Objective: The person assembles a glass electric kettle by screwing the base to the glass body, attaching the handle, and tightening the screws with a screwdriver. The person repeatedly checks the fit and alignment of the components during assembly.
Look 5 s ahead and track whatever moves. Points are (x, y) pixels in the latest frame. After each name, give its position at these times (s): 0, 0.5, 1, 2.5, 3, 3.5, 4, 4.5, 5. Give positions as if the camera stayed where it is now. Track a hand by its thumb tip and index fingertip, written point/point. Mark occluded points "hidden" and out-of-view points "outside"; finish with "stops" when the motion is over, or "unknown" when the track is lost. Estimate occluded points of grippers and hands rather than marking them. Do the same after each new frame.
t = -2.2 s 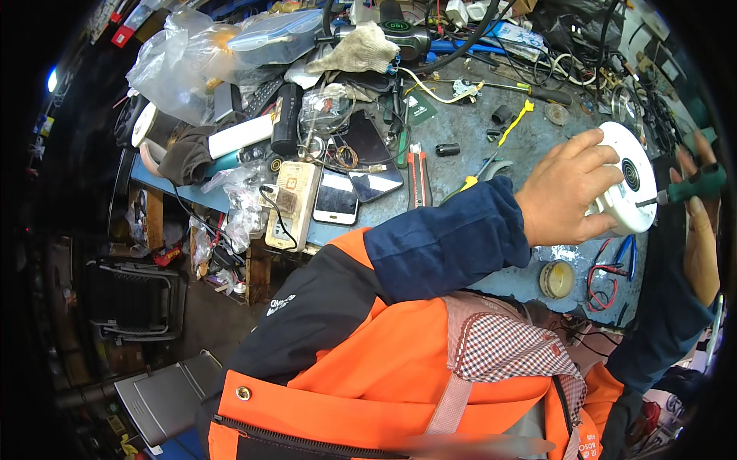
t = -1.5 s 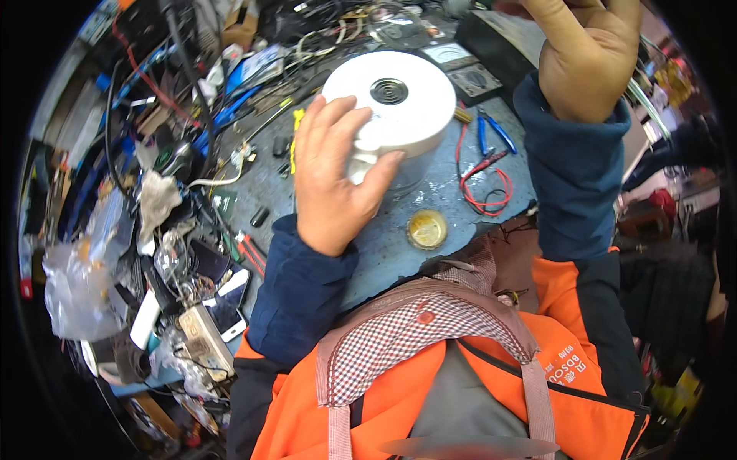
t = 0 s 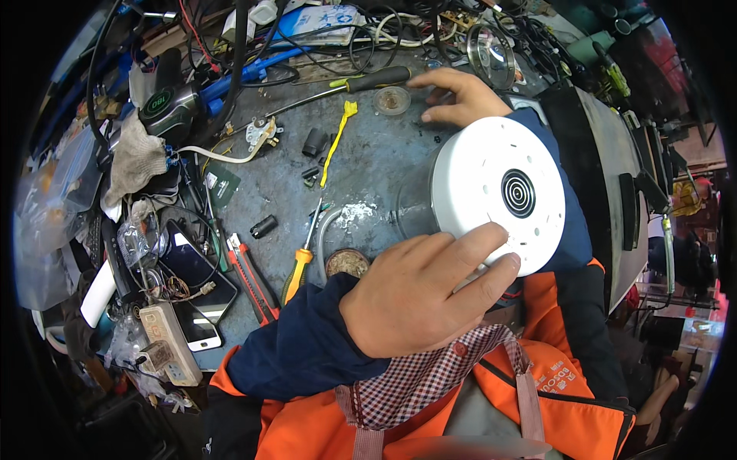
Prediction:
glass kettle with white base: (478, 198) (489, 187) (472, 200) (472, 200) (472, 200) (472, 200) (472, 200) (466, 181) (466, 228)
round tin of yellow flux: (451, 303) (451, 303) (451, 303) (449, 309) (456, 332) (468, 309) hidden hidden hidden
round reddish metal tin: (347, 266) (347, 266) (347, 266) (432, 318) (442, 321) (464, 326) (240, 190) (238, 196) (235, 201)
left hand: (472, 293)/(511, 262) (463, 246)/(476, 182) (345, 130)/(315, 89) (427, 334)/(439, 283) (457, 329)/(437, 297) (478, 327)/(456, 294) (257, 193)/(228, 159) (393, 168)/(386, 158) (472, 217)/(505, 178)
right hand: (426, 114)/(410, 86) (563, 153)/(556, 130) (450, 326)/(482, 274) (437, 331)/(441, 272) (440, 345)/(467, 294) (487, 306)/(439, 269) (423, 278)/(427, 257) (457, 218)/(473, 185) (478, 248)/(536, 201)

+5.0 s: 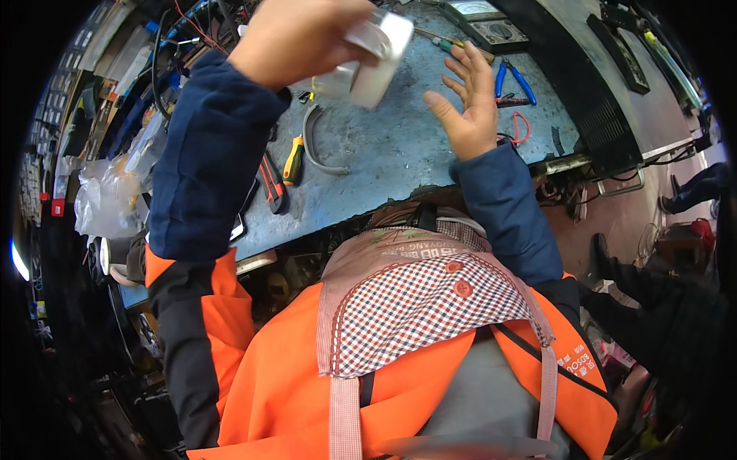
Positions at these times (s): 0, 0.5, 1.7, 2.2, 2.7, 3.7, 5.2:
glass kettle with white base: (363, 60) (353, 60) (377, 69) (377, 69) (379, 69) (382, 59) (380, 58)
gray curved handle cover: (311, 147) hidden (403, 187) (497, 96) (450, 87) (460, 93) (435, 75)
left hand: (369, 54)/(375, 21) (448, 125)/(452, 119) (409, 163)/(411, 158) (386, 122)/(386, 103) (407, 96)/(400, 79) (438, 97)/(392, 95) (416, 86)/(395, 87)
right hand: (423, 96)/(465, 46) (419, 119)/(425, 91) (438, 162)/(422, 118) (473, 121)/(488, 95) (436, 107)/(459, 82) (445, 66)/(442, 91) (442, 101)/(449, 65)

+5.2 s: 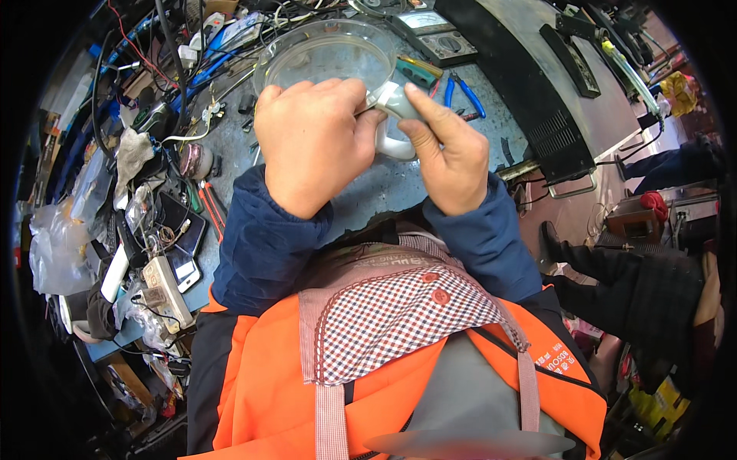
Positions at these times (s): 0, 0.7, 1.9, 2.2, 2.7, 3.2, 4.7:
glass kettle with white base: (336, 83) (307, 77) (303, 74) (309, 70) (330, 73) (331, 91) (315, 66)
gray curved handle cover: (397, 103) (350, 52) (336, 38) (345, 37) (376, 37) (392, 44) (362, 25)
left hand: (375, 113)/(353, 116) (320, 2)/(323, 1) outside/(309, 0) outside/(320, 2) outside/(339, 6) (340, 37)/(325, 1) (319, 2)/(318, 4)
right hand: (400, 127)/(408, 89) (335, 37)/(320, 18) (340, 66)/(336, 21) (343, 70)/(338, 22) (371, 20)/outside (396, 21)/(371, 53) (357, 61)/(352, 22)

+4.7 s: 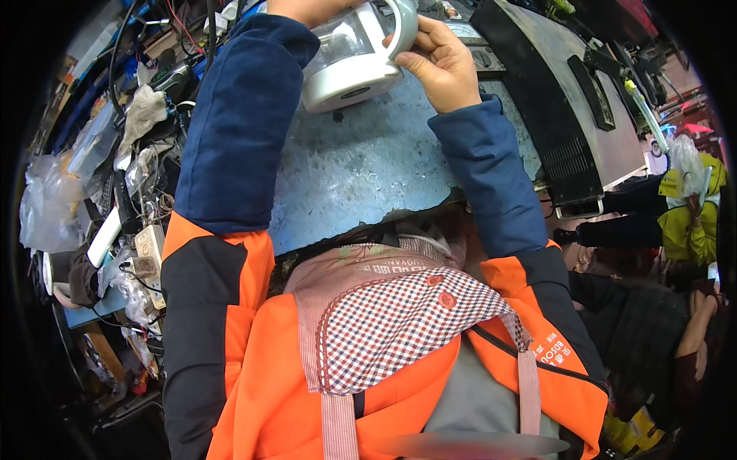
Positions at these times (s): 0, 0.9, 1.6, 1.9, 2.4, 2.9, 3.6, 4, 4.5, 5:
glass kettle with white base: (349, 55) (324, 92) (315, 72) (313, 72) (315, 73) (308, 75) (306, 71) (339, 79) (399, 78) (398, 67)
gray curved handle cover: (405, 23) (330, 52) (277, 96) (275, 100) (284, 105) (270, 105) (256, 94) (309, 66) (460, 42) (465, 34)
left hand: outside (327, 57)/(316, 29) (298, 112)/(266, 107) (299, 116)/(268, 102) (287, 128)/(304, 92) (287, 123)/(266, 110) (255, 51)/(233, 45) (325, 20)/(285, 15) outside (351, 20)/(336, 27)
right hand: (394, 57)/(395, 19) (335, 85)/(346, 49) (313, 133)/(347, 54) (310, 132)/(344, 54) (306, 135)/(337, 56) (306, 136)/(335, 58) (312, 128)/(354, 53) (355, 95)/(387, 50) (478, 26)/(450, 37) (462, 23)/(466, 9)

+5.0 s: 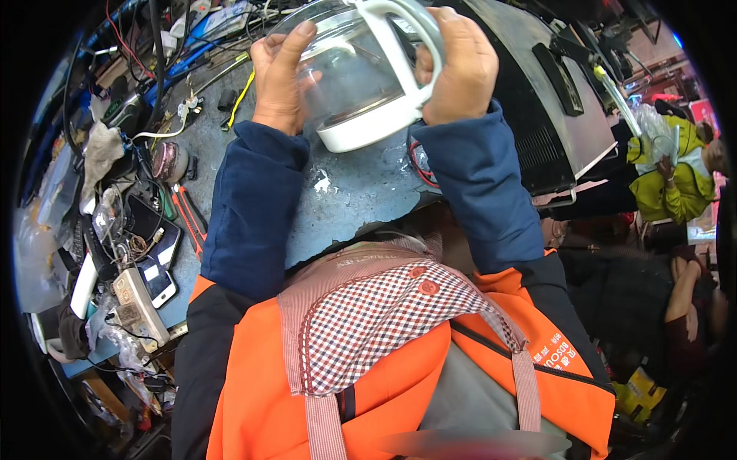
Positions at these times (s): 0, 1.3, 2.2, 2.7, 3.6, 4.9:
glass kettle with white base: (357, 75) (343, 125) (321, 108) (338, 110) (347, 109) (353, 112)
gray curved handle cover: (428, 34) (432, 120) (416, 136) (411, 137) (408, 138) (425, 140)
left hand: (305, 27)/(290, 35) (335, 38)/(337, 58) (284, 43)/(298, 46) (364, 102)/(354, 35) stops
right hand: (425, 23)/(429, 7) (419, 162)/(414, 137) (416, 114)/(396, 120) (412, 163)/(424, 124) (415, 176)/(425, 131) (432, 168)/(442, 130)

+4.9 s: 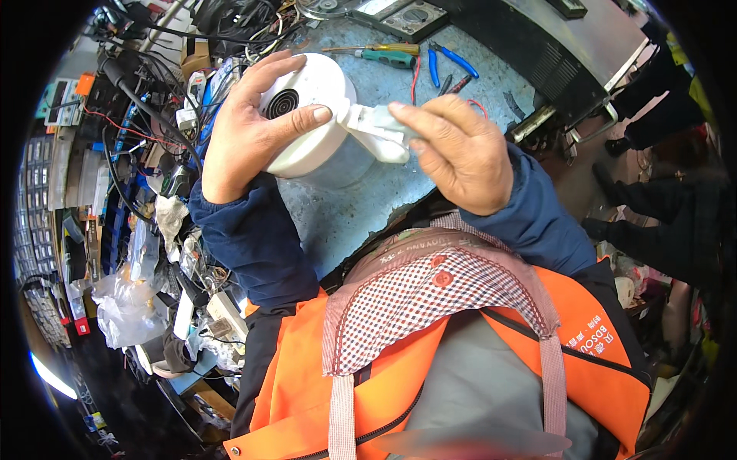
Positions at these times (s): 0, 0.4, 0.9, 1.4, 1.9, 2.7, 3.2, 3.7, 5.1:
left hand: (326, 118)/(302, 63) (331, 121)/(304, 63) (336, 121)/(306, 63) (336, 122)/(306, 64) (327, 123)/(302, 65) (325, 126)/(301, 65) (333, 123)/(307, 65) (335, 122)/(307, 64) (341, 135)/(300, 54)
right hand: (418, 143)/(400, 104) (402, 143)/(388, 108) (392, 144)/(381, 116) (385, 144)/(385, 125) (387, 150)/(397, 112) (375, 145)/(386, 109) (373, 137)/(386, 109) (379, 141)/(388, 109) (425, 111)/(425, 111)

